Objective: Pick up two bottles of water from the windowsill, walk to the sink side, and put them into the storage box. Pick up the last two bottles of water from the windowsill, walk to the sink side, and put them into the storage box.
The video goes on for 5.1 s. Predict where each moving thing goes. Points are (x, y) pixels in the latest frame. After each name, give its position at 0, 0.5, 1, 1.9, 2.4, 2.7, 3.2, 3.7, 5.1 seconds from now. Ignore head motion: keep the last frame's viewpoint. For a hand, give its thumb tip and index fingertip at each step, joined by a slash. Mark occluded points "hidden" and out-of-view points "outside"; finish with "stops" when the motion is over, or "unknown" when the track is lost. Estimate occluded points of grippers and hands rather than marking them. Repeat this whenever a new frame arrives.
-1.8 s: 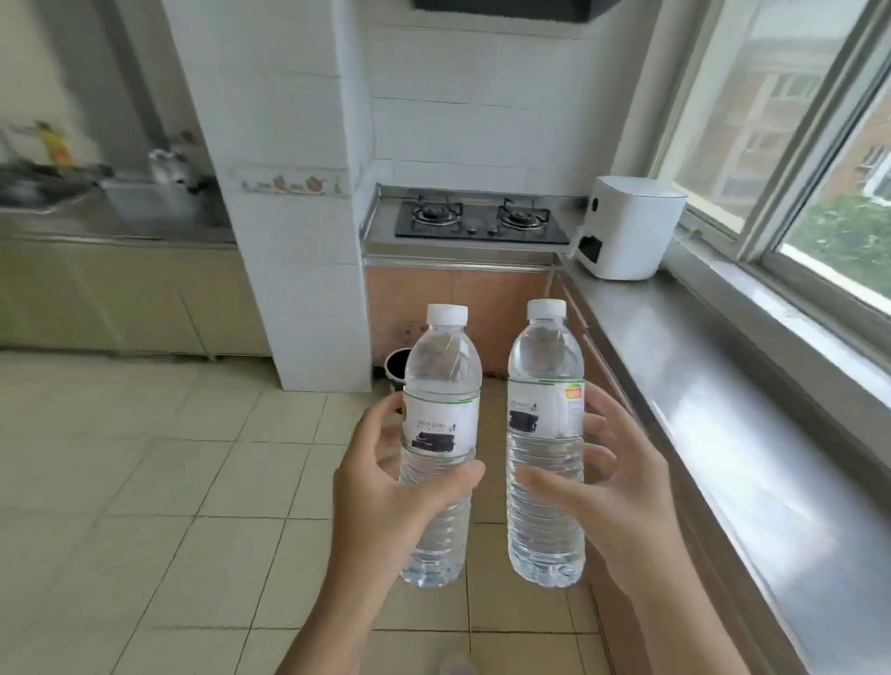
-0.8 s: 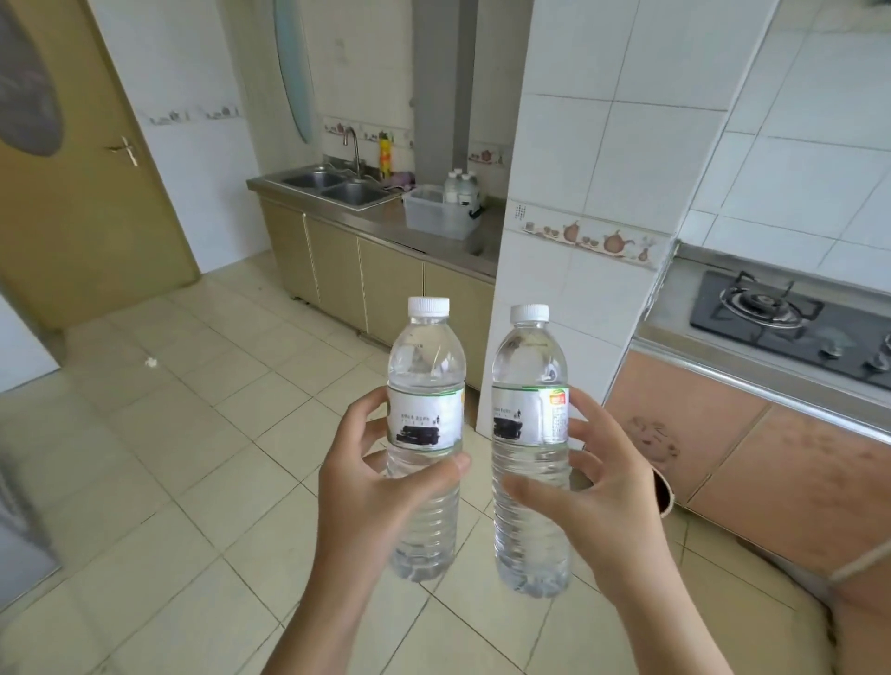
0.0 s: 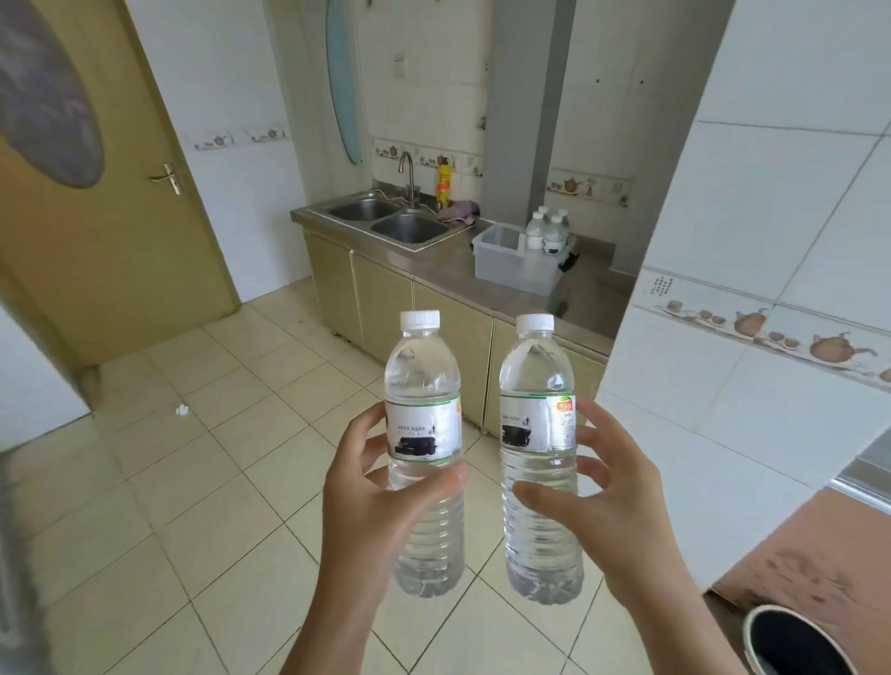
water bottle with blacked-out label: (423, 454) (422, 286) (421, 211) (494, 176) (504, 189) (505, 206) (503, 213) (505, 214) hidden
water bottle with blacked-out label and orange patch: (539, 458) (497, 300) (468, 236) (516, 191) (522, 198) (522, 216) (518, 218) (517, 214) hidden
left hand: (464, 481)/(402, 406) (443, 302)/(409, 271) (435, 225)/(421, 205) (502, 186)/(492, 174) (512, 204)/(506, 188) (512, 219)/(507, 205) (508, 224)/(509, 214) (508, 216)/(514, 201) (543, 304)/(572, 305)
right hand: (520, 499)/(558, 410) (482, 321)/(509, 266) (456, 251)/(481, 214) (504, 203)/(523, 176) (510, 203)/(531, 187) (511, 218)/(532, 206) (515, 220)/(526, 207) (514, 222)/(525, 206) (518, 316)/(547, 332)

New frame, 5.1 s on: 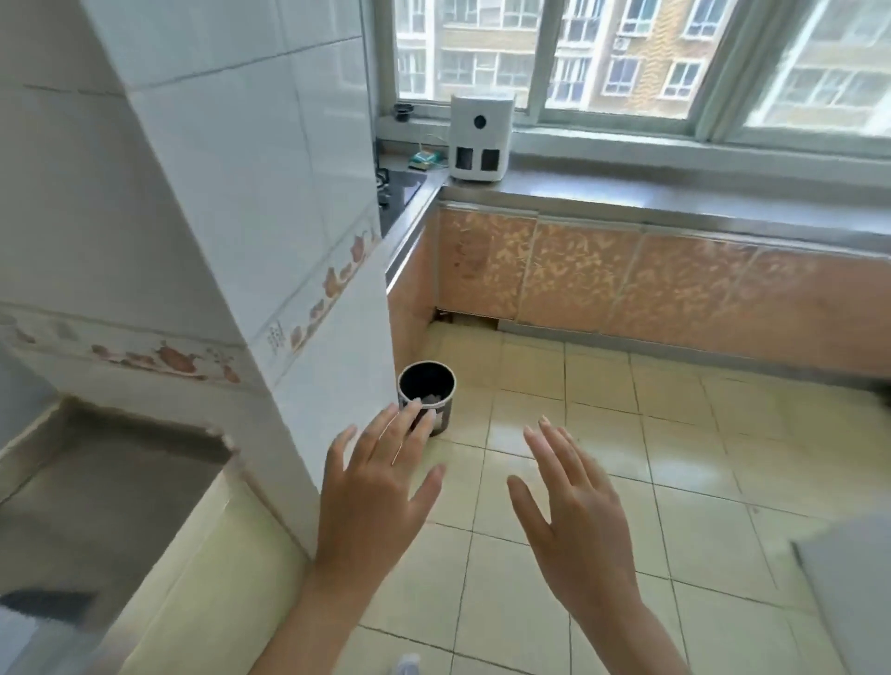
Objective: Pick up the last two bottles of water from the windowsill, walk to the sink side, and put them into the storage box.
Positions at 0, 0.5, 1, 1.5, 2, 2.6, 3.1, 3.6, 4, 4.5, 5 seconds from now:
left hand: (436, 462)/(426, 416) (575, 340)/(576, 314) (681, 312)/(686, 294) (805, 262)/(804, 249) (882, 236)/(885, 226) outside outside outside outside outside outside
right hand: (518, 481)/(527, 432) (634, 370)/(651, 355) (728, 316)/(748, 311) (878, 270)/outside outside outside outside outside outside outside outside

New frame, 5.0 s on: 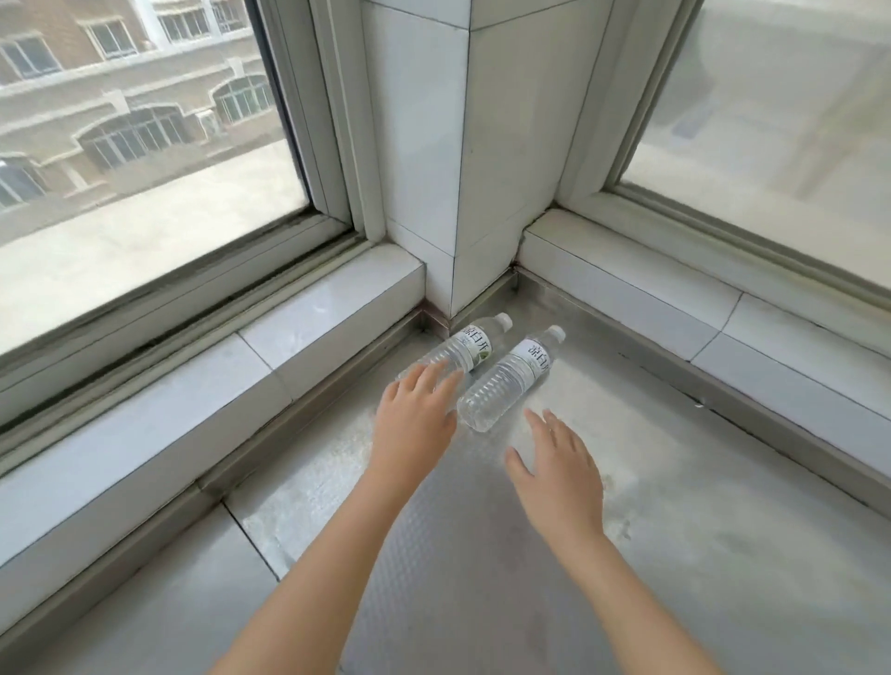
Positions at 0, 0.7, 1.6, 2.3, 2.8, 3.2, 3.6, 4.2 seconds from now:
water bottle with green leaf label: (459, 353) (457, 365) (329, 605) hidden hidden hidden hidden hidden
water bottle with white Chinese-lettered label: (510, 380) (506, 377) (493, 569) hidden hidden hidden hidden hidden
left hand: (447, 420)/(455, 381) (464, 381)/(456, 337) (396, 666)/(289, 551) unknown
right hand: (510, 447)/(531, 412) (490, 373)/(525, 353) (454, 641)/(535, 489) unknown

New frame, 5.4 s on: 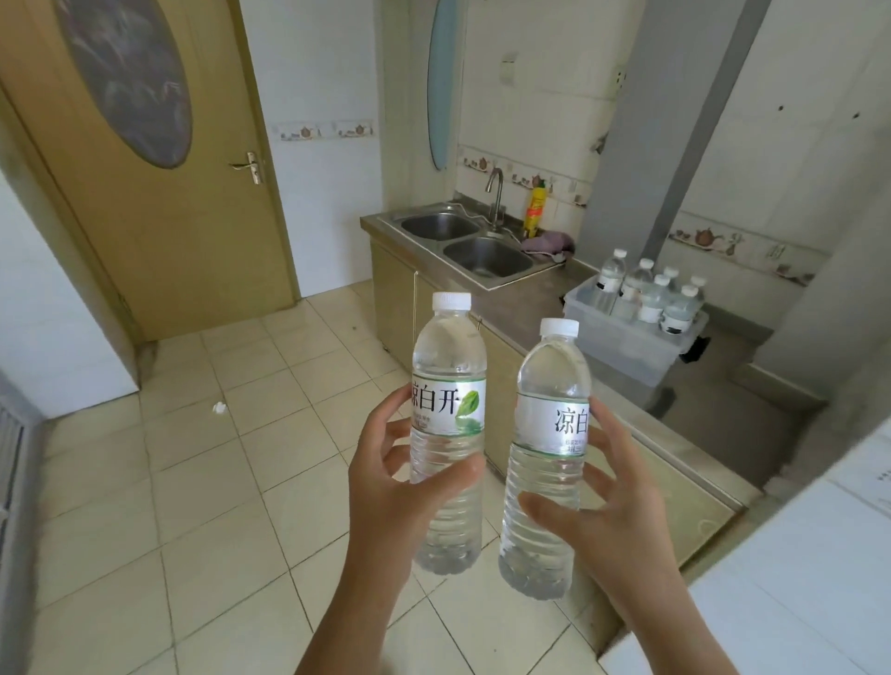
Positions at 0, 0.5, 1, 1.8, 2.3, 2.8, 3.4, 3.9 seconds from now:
water bottle with green leaf label: (448, 433) (481, 278) (563, 250) (609, 262) (601, 281) stops
water bottle with white Chinese-lettered label: (546, 458) (542, 335) (608, 286) (634, 292) (624, 302) stops
left hand: (481, 474)/(416, 388) (495, 301)/(474, 258) (572, 267)/(558, 238) (614, 275)/(605, 261) (605, 298)/(598, 277) (598, 306)/(596, 279) (572, 296)/(588, 278) (579, 292)/(589, 275)
right hand: (520, 510)/(579, 405) (511, 341)/(554, 286) (584, 285)/(627, 247) (610, 282)/(648, 264) (606, 286)/(636, 270) (622, 287)/(644, 266) (647, 319)/(663, 315) (648, 322)/(659, 318)

